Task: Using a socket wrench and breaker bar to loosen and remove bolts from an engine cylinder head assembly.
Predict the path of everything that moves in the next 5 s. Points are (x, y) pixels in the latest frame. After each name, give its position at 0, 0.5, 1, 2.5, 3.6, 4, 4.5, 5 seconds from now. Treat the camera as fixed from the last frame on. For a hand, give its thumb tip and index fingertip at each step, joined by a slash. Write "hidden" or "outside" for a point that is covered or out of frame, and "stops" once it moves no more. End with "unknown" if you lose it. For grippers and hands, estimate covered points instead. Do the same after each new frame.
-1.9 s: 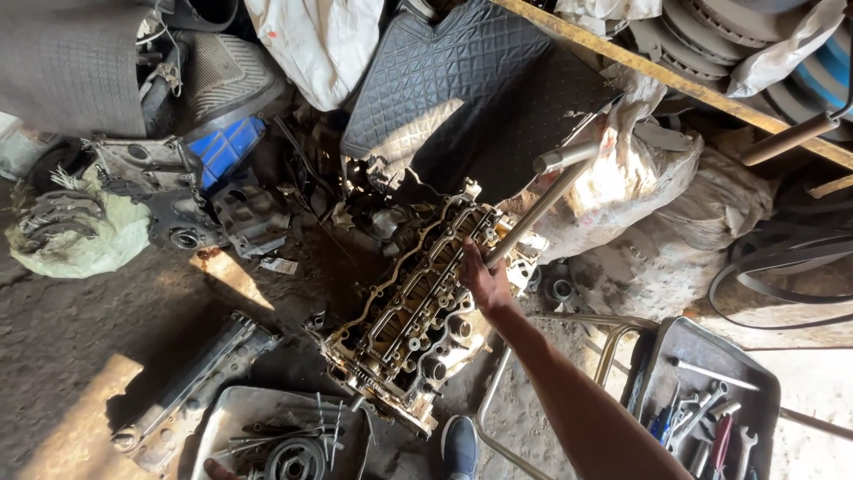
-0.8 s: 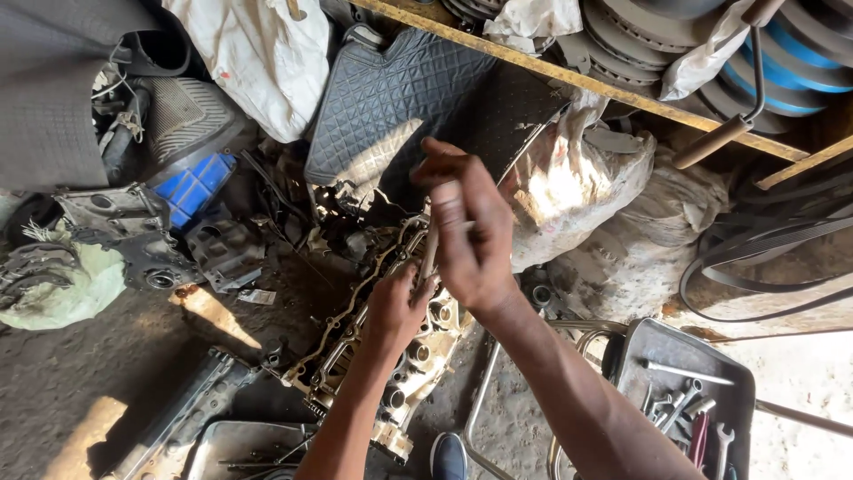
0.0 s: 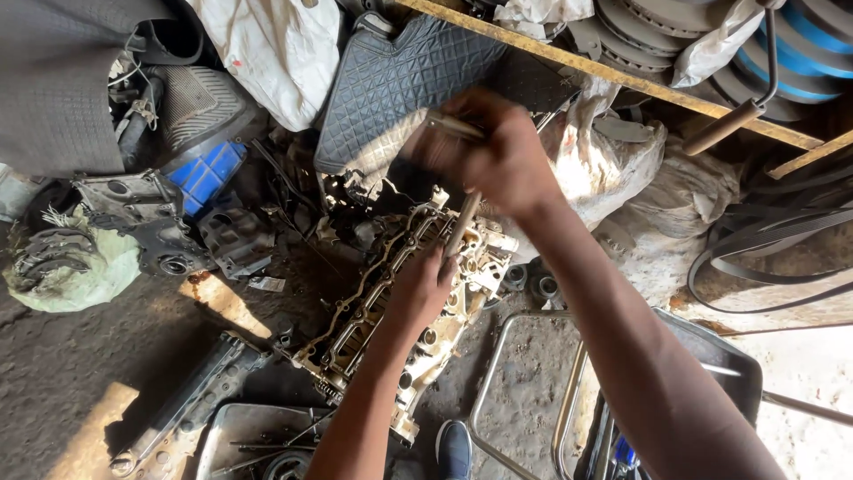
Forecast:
L-shaped steel socket wrench: (469, 211) (456, 228) (487, 185) (532, 158) (447, 212) (513, 215) (497, 220) (425, 226)
left hand: (454, 263)/(450, 260) (435, 293)/(432, 294) (420, 329)/(420, 322) (426, 321)/(435, 316) (420, 326)/(433, 315) (414, 331)/(425, 322) stops
right hand: (448, 123)/(445, 124) (418, 174)/(431, 179) (420, 243)/(422, 254) (452, 229)/(466, 255) (427, 130)/(418, 133) (461, 229)/(455, 228) (450, 235)/(450, 262) (384, 162)/(398, 148)

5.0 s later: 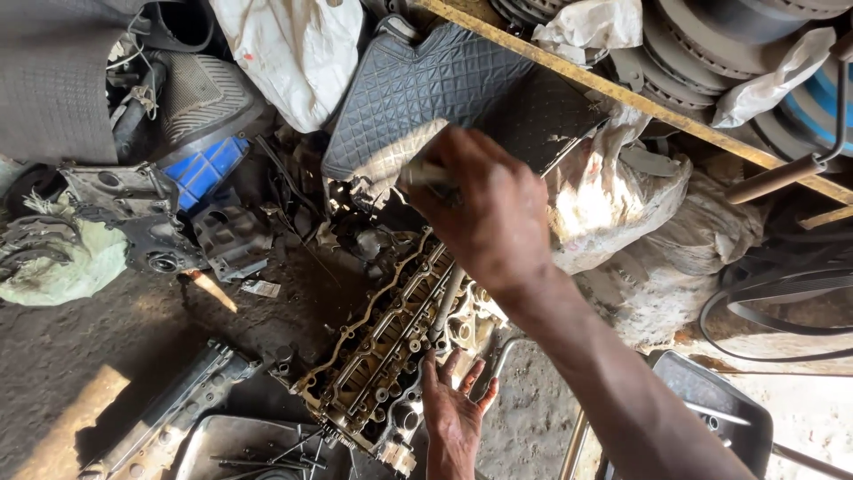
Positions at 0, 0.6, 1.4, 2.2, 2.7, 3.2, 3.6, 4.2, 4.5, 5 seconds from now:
L-shaped steel socket wrench: (457, 267) (490, 256) (491, 246) (504, 222) (535, 218) (603, 192) (656, 196) (420, 184) (392, 198) (412, 190)
long dark cylinder head bolts: hidden hidden hidden hidden (442, 333) (446, 331) (455, 355) (371, 366) (347, 314) (398, 231)
left hand: (422, 360)/(430, 348) (425, 350)/(455, 330) (421, 322)/(436, 312) (425, 354)/(442, 336) (436, 338)/(446, 331) (433, 322)/(448, 318) (451, 346)/(458, 325) (387, 391)/(398, 389) (375, 303)/(375, 326) (423, 242)/(413, 246)
right hand: (416, 189)/(434, 177) (487, 159)/(481, 175) (548, 159)/(522, 184) (601, 69)/(569, 155) (632, 55)/(601, 153) outside/(739, 84) (777, 151)/(837, 117) (485, 44)/(465, 138) (439, 59)/(434, 144) (365, 111)/(386, 113)

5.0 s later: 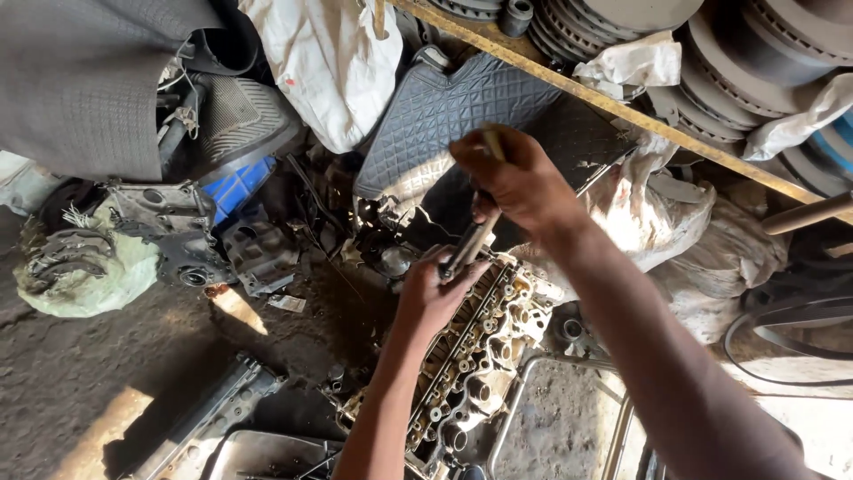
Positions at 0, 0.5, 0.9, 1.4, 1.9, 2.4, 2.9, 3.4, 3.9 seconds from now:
L-shaped steel socket wrench: (482, 224) (494, 216) (477, 215) (475, 223) (502, 224) (508, 202) (534, 178) (627, 179) (546, 190)
long dark cylinder head bolts: (460, 260) (470, 268) (463, 264) (451, 294) (447, 310) (443, 307) (443, 307) (417, 279) (377, 307)
left hand: (486, 272)/(472, 274) (484, 272)/(476, 278) (471, 274)/(464, 284) (456, 309)/(435, 311) (444, 326)/(423, 314) (444, 321)/(426, 312) (441, 321)/(429, 318) (429, 286)/(424, 284) (380, 261)/(380, 285)
right hand: (455, 154)/(469, 154) (506, 126)/(512, 149) (558, 167)/(531, 174) (547, 162)/(516, 167) (481, 189)/(476, 227) (492, 169)/(494, 226) (535, 122)/(531, 178) (665, 91)/(632, 170) (530, 146)/(525, 204)

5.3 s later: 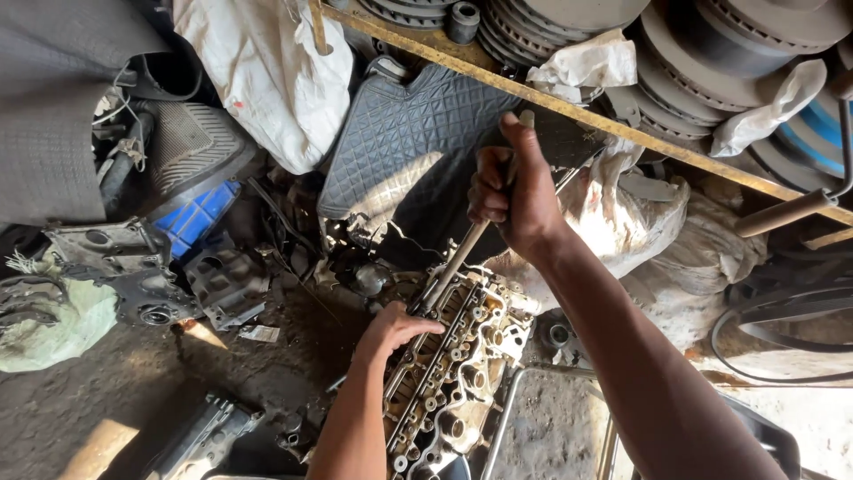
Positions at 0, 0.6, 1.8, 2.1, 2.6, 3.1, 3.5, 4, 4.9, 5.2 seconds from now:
L-shaped steel socket wrench: (480, 224) (495, 203) (482, 187) (481, 203) (459, 238) (472, 215) (468, 218) (462, 228) (460, 202) (442, 207)
long dark cylinder head bolts: (407, 313) (373, 325) (373, 337) (368, 345) (370, 347) (363, 345) (362, 336) (356, 319) stops
left hand: (434, 319)/(408, 314) (444, 341)/(411, 326) (443, 336)/(412, 320) (442, 343)/(408, 321) (443, 346)/(408, 312) (441, 345)/(411, 327) (441, 336)/(411, 321) stops
right hand: (516, 116)/(505, 182) (444, 215)/(455, 262) (439, 223)/(453, 245) (432, 234)/(443, 255) (425, 171)/(454, 193) (427, 156)/(467, 165) (477, 114)/(471, 154) (456, 146)/(478, 163) (480, 104)/(493, 151) (455, 100)/(441, 158)

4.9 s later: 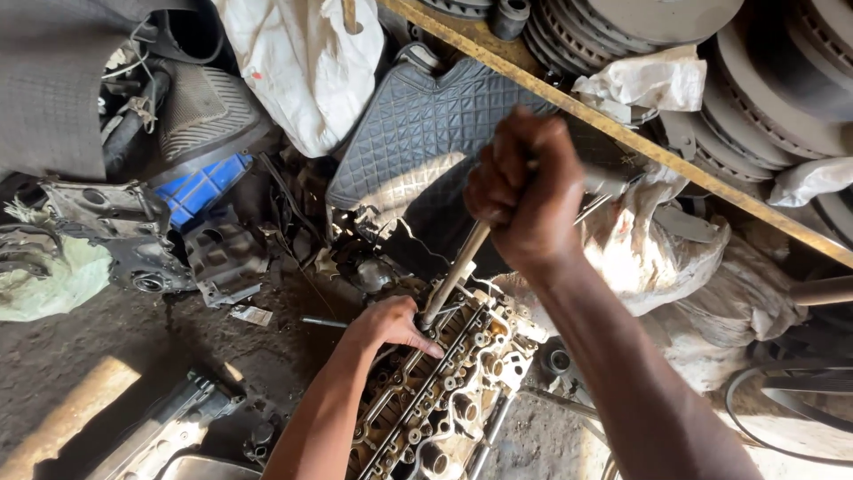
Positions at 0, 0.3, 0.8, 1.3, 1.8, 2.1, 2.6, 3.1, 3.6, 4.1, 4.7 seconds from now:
L-shaped steel socket wrench: (480, 233) (457, 238) (499, 232) (474, 262) (513, 245) (533, 226) (550, 233) (532, 222) (608, 217) (581, 203) (508, 205)
long dark cylinder head bolts: (350, 327) (355, 323) (361, 330) (363, 355) (417, 312) (418, 308) (413, 311) (417, 314) (411, 316) (386, 311) (333, 356)
left hand: (442, 354)/(407, 336) (439, 355)/(414, 323) (442, 361)/(416, 315) (444, 357)/(404, 313) (436, 357)/(397, 309) (434, 358)/(393, 310) (434, 355)/(404, 315) (434, 348)/(416, 330) (432, 329)/(417, 296) (419, 312)/(415, 308) (342, 331)/(352, 342)
right hand: (521, 120)/(529, 179) (492, 112)/(464, 178) (520, 188)/(509, 215) (435, 177)/(465, 221) (450, 158)/(489, 155) (577, 155)/(561, 189) (675, 92)/(610, 176) (634, 66)/(583, 159) outside/(708, 129) (711, 47)/(646, 148) (556, 75)/(530, 150)

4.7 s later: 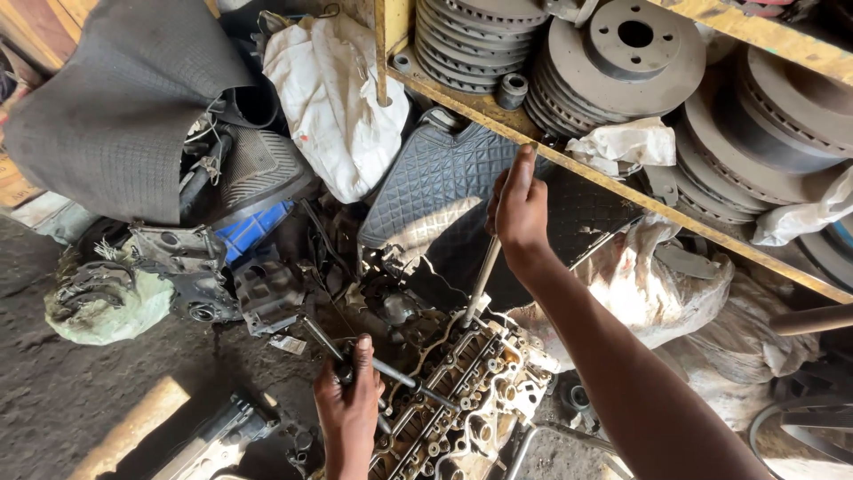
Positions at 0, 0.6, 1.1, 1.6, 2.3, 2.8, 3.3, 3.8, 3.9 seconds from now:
L-shaped steel socket wrench: (496, 244) (523, 254) (526, 255) (532, 241) (532, 243) (531, 251) (553, 260) (565, 267) (562, 269)
long dark cylinder head bolts: (357, 369) (426, 305) (423, 341) (404, 330) (424, 329) (406, 334) (409, 325) (414, 319) (419, 321)
left hand: (365, 348)/(373, 358) (448, 308)/(434, 312) (454, 340)/(448, 333) (444, 336)/(449, 329) (442, 329)/(449, 320) (443, 335)/(450, 321) (440, 334)/(445, 326) (445, 326)/(448, 326) (447, 325)/(449, 323)
right hand: (527, 148)/(512, 201) (525, 192)/(526, 228) (520, 211)/(535, 224) (504, 172)/(512, 186) (588, 163)/(562, 216) (579, 173)/(562, 230) (615, 188)/(589, 240) (627, 201)/(601, 250) (626, 201)/(602, 249)

